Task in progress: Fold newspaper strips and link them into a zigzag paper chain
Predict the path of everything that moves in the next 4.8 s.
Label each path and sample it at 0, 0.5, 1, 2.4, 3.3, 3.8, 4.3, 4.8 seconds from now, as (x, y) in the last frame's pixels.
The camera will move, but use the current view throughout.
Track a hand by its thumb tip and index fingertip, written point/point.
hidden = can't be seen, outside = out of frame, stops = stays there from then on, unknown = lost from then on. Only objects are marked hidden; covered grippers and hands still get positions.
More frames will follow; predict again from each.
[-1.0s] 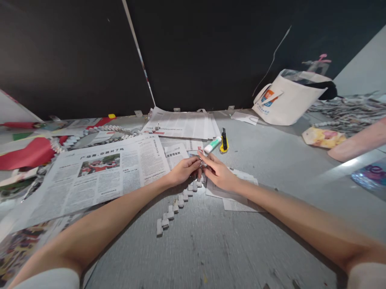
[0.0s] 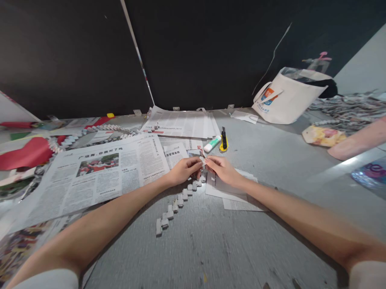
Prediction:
left hand: (204, 163)/(201, 170) (203, 162)/(201, 169) (204, 162)/(201, 170) (203, 163)/(201, 170) (203, 168)/(202, 171) (204, 166)/(201, 172) (204, 168)/(202, 173) (203, 171)/(199, 172)
right hand: (204, 159)/(211, 170) (205, 160)/(210, 171) (205, 161)/(212, 172) (204, 161)/(210, 173) (203, 166)/(210, 177) (206, 165)/(218, 172) (203, 168)/(209, 179) (200, 170)/(215, 175)

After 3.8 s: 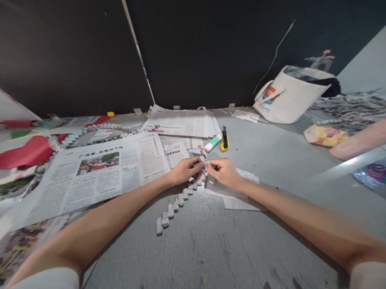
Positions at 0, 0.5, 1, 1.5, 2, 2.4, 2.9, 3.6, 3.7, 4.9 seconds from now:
right hand: (206, 165)/(219, 171) (204, 167)/(210, 178) (201, 169)/(216, 175) (202, 167)/(216, 174) (204, 166)/(215, 174) (203, 167)/(215, 175) (204, 167)/(215, 175) (204, 167)/(213, 176) stops

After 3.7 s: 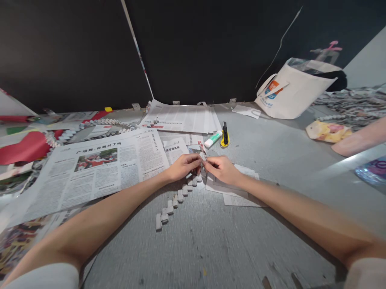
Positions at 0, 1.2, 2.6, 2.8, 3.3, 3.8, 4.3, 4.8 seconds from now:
right hand: (203, 163)/(213, 172) (202, 167)/(214, 174) (202, 167)/(212, 175) (202, 167)/(212, 175) (202, 164)/(211, 174) (202, 162)/(210, 170) (202, 160)/(205, 162) (202, 160)/(204, 161)

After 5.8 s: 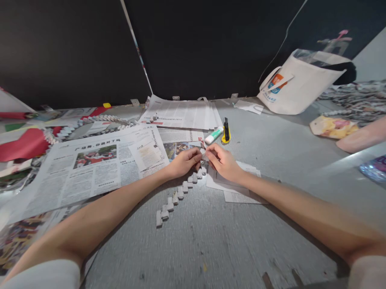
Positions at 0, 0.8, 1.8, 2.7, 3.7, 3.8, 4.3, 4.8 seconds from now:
right hand: (206, 153)/(207, 156) (205, 155)/(206, 158) (204, 157)/(206, 159) (204, 157)/(206, 160) (201, 168)/(204, 167) stops

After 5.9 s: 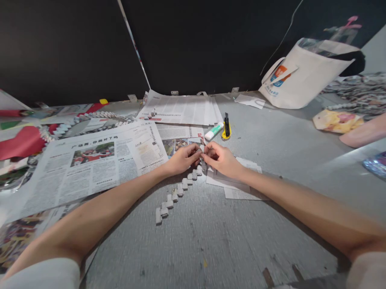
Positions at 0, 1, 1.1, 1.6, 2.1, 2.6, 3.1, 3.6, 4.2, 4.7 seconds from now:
right hand: (201, 157)/(206, 154) (203, 158)/(204, 153) (203, 157)/(204, 153) (203, 155)/(207, 162) (202, 159)/(205, 160) (203, 160)/(205, 161) (203, 159)/(206, 162) (200, 163)/(203, 163) (203, 154)/(206, 157) (202, 155)/(204, 156)

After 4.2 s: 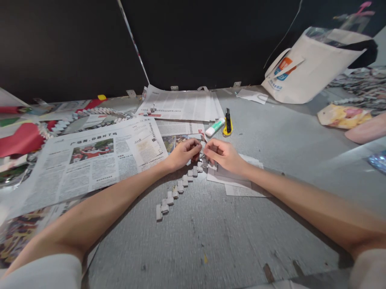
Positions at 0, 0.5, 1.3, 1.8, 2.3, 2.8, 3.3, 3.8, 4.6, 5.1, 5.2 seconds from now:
right hand: (203, 150)/(207, 154) (203, 151)/(205, 153) (208, 143)/(207, 148) (204, 147)/(205, 146) (202, 150)/(205, 149) (201, 156)/(203, 147) (201, 154)/(201, 150) stops

